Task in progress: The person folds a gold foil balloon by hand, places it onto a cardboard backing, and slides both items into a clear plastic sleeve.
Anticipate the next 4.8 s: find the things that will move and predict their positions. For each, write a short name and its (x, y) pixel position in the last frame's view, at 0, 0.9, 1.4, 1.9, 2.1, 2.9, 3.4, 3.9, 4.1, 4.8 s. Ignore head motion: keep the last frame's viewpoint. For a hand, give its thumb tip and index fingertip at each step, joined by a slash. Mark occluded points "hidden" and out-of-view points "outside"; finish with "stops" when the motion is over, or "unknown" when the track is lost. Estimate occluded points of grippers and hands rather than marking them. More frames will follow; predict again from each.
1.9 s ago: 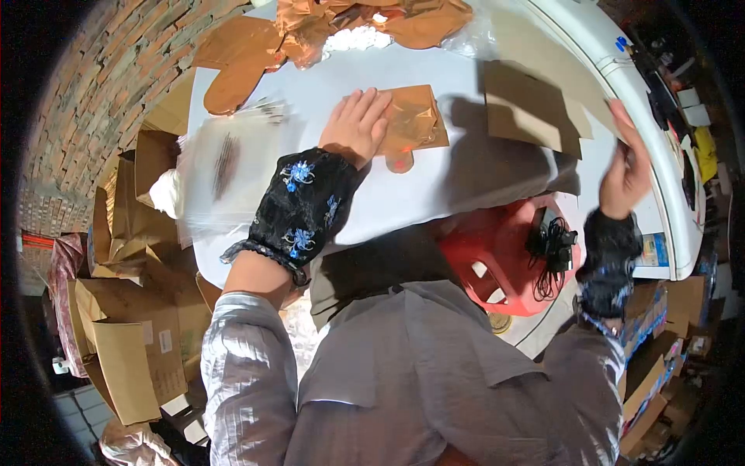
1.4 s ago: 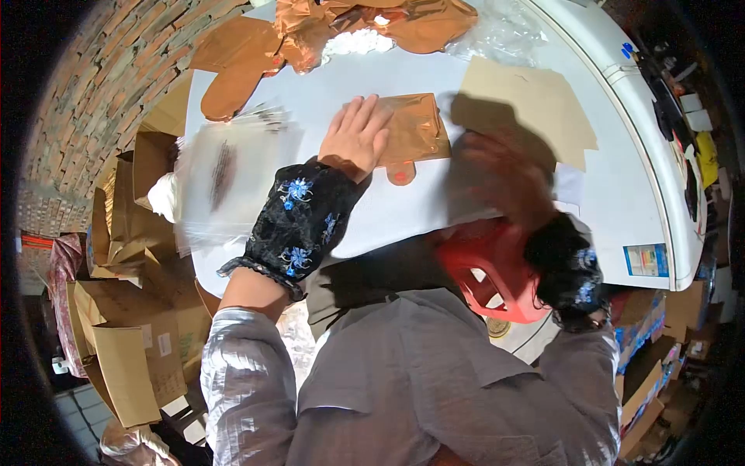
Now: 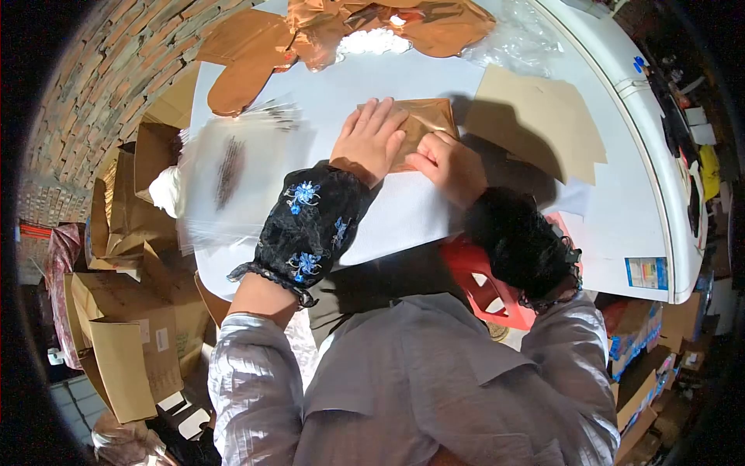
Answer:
folded gold foil balloon: (414, 130) (422, 135) (426, 137) (429, 138) (430, 143) (410, 133) stops
right hand: (412, 159)/(427, 157) (419, 158)/(435, 155) (429, 173)/(430, 166) (447, 185)/(436, 173) (443, 189)/(439, 184) (426, 172)/(429, 174) (425, 169)/(429, 169) (424, 168)/(429, 169) (423, 167)/(428, 169) (419, 174)/(424, 169)

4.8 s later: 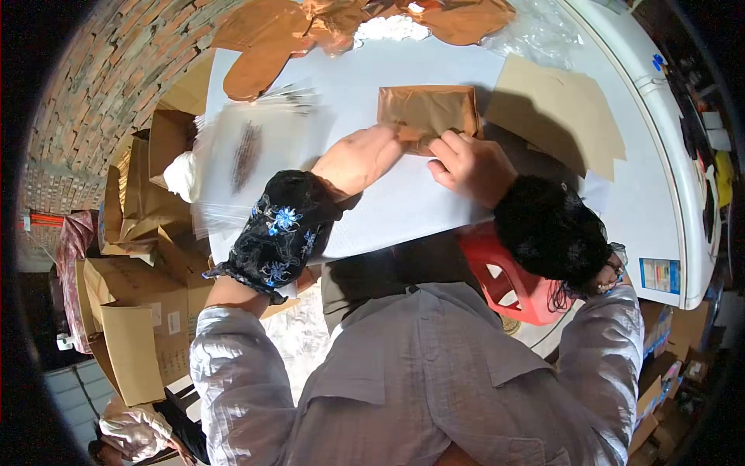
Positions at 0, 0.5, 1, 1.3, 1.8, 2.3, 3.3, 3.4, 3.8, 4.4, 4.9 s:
folded gold foil balloon: (427, 118) (431, 115) (541, 109) (573, 150) (494, 165) (445, 154) (430, 162) stops
tan cardboard backing: (553, 114) (553, 114) (553, 114) (559, 108) (454, 144) (417, 164) (422, 168) stops
left hand: (385, 159)/(392, 150) (392, 146)/(393, 135) (421, 66)/(420, 61) (506, 92)/(481, 78) (425, 162)/(419, 166) (400, 194)/(393, 198) (392, 197)/(388, 208) (388, 198)/(383, 208) (379, 123)/(384, 126) (416, 126)/(414, 135) (397, 100)/(396, 104)
right hand: (439, 161)/(443, 156) (430, 151)/(436, 152) (570, 132)/(562, 129) (606, 170)/(594, 163) (536, 173)/(525, 172) (475, 177)/(472, 185) (464, 178)/(453, 179) (463, 178)/(452, 178) (463, 180)/(452, 172) (463, 180)/(453, 175) (456, 181)/(453, 184)

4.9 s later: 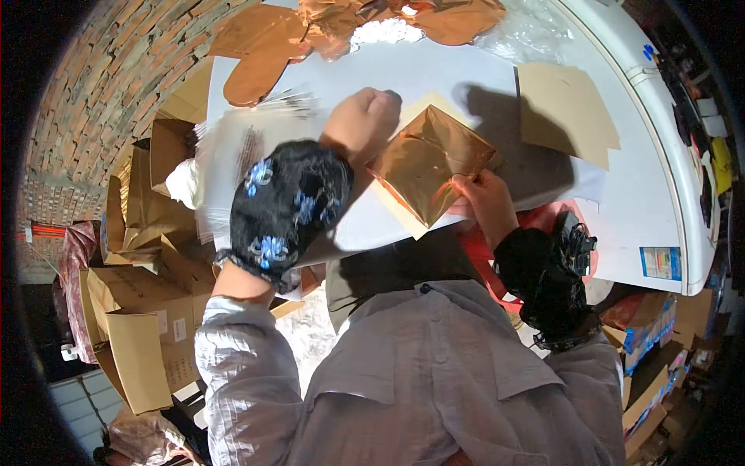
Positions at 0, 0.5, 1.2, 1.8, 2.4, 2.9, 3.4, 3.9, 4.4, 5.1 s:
folded gold foil balloon: (431, 163) (439, 145) (437, 146) (437, 147) (435, 158) (432, 167) (446, 158) (484, 158) (438, 156) (436, 158)
left hand: (394, 100)/(393, 105) (445, 188)/(439, 142) (445, 183)/(447, 147) (445, 189)/(450, 151) (411, 97)/(412, 82) (406, 11)/(413, 9) (400, 14)/(395, 11) (411, 141)/(410, 137) (351, 126)/(354, 123) (418, 167)/(416, 131)
right hand: (454, 177)/(451, 180) (461, 171)/(461, 177) (458, 168)/(450, 175) (457, 171)/(451, 182) (458, 174)/(453, 180) (457, 184)/(450, 190) (481, 171)/(466, 178) (512, 193)/(506, 173) (471, 165)/(461, 164) (457, 173)/(448, 177)

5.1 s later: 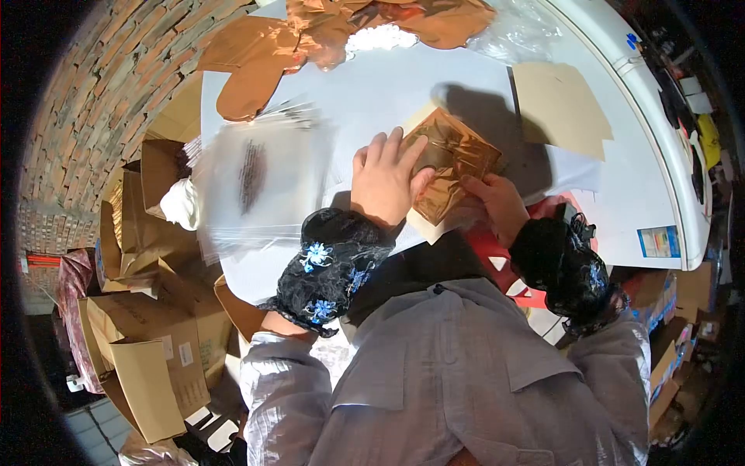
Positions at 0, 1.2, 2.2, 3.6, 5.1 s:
folded gold foil balloon: (443, 162) (445, 156) (448, 155) (451, 150) (486, 170)
tan cardboard backing: (433, 169) (433, 168) (438, 168) (439, 163) (474, 172)
left hand: (427, 172)/(423, 137) (454, 187)/(452, 148) (465, 199)/(456, 151) (444, 196)/(439, 150) (365, 206)/(353, 180)
right hand: (465, 176)/(455, 180) (464, 176)/(457, 182) (512, 156)/(501, 151) (471, 174)/(464, 166) (515, 207)/(506, 195)

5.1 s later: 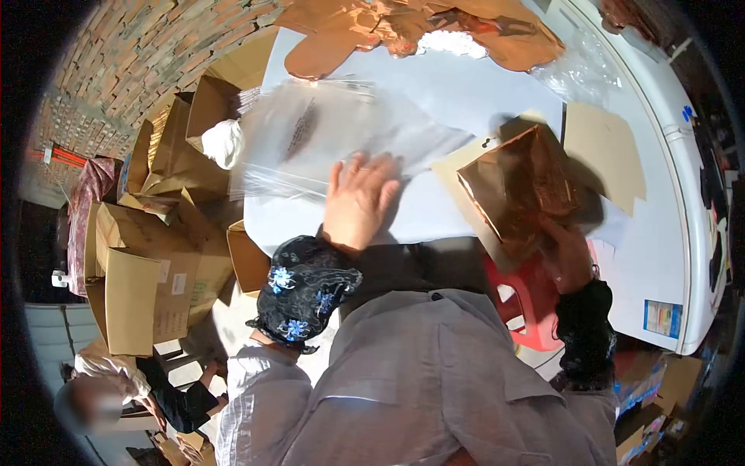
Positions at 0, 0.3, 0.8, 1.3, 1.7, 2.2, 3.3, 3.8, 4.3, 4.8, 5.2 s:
folded gold foil balloon: (518, 189) (557, 222) (478, 259) (497, 237) (498, 236) (497, 229) (495, 228) (504, 221) (490, 215) (496, 217) (497, 217)
tan cardboard backing: (506, 190) (542, 223) (470, 258) (489, 238) (491, 236) (490, 231) (490, 229) (498, 225) (485, 217) stops
clear plastic sleeve: (402, 142) (433, 154) (444, 153) (450, 160) (440, 161) (435, 162) (444, 164) (447, 159) (448, 162) (461, 176) (466, 176)
left hand: (397, 186)/(393, 160) (425, 194)/(434, 172) (441, 181)/(448, 167) (428, 199)/(439, 172) (428, 209)/(425, 193) (417, 212)/(404, 196) (427, 218)/(426, 207) (445, 211)/(448, 199) (447, 223)/(451, 207) (459, 242)/(465, 231) (464, 242)/(457, 227)
right hand: (536, 231)/(531, 217) (571, 259)/(572, 235) (508, 274)/(493, 253) (523, 256)/(515, 241) (522, 255)/(514, 240) (522, 249)/(514, 231) (520, 248)/(516, 233) (520, 243)/(519, 228) (510, 236)/(509, 224) (516, 241)/(512, 227) (514, 240)/(513, 225)

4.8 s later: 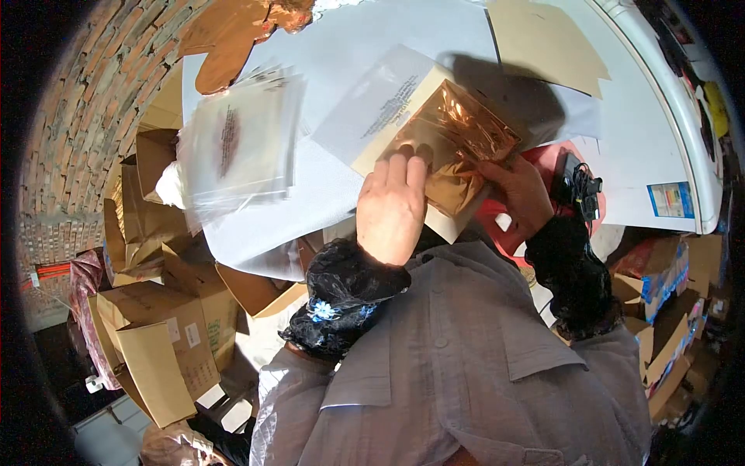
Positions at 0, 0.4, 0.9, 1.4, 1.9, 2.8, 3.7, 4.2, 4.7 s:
folded gold foil balloon: (451, 144) (452, 144) (439, 137) (428, 133) (419, 156) (419, 194) (408, 179) (411, 188) (410, 188)
tan cardboard backing: (441, 150) (442, 148) (429, 140) (419, 134) (409, 158) (411, 188) (398, 174) (402, 183) (400, 182)
clear plastic sleeve: (390, 115) (394, 113) (394, 97) (397, 92) (396, 117) (398, 153) (387, 146) (397, 165) (396, 170)
left hand: (416, 184)/(418, 170) (421, 182)/(407, 169) (355, 144)/(368, 141) (383, 133)/(384, 121) (359, 153)/(365, 147) (367, 193)/(374, 186) (317, 179)/(358, 177) (324, 188)/(363, 186) (327, 200)/(362, 202)
right hand: (482, 162)/(473, 149) (480, 161)/(474, 146) (471, 156)/(471, 136) (461, 155)/(460, 141) (502, 133)/(487, 135) (482, 149)/(463, 163) (481, 148)/(466, 176) (478, 172)/(467, 182) (478, 182)/(470, 200)

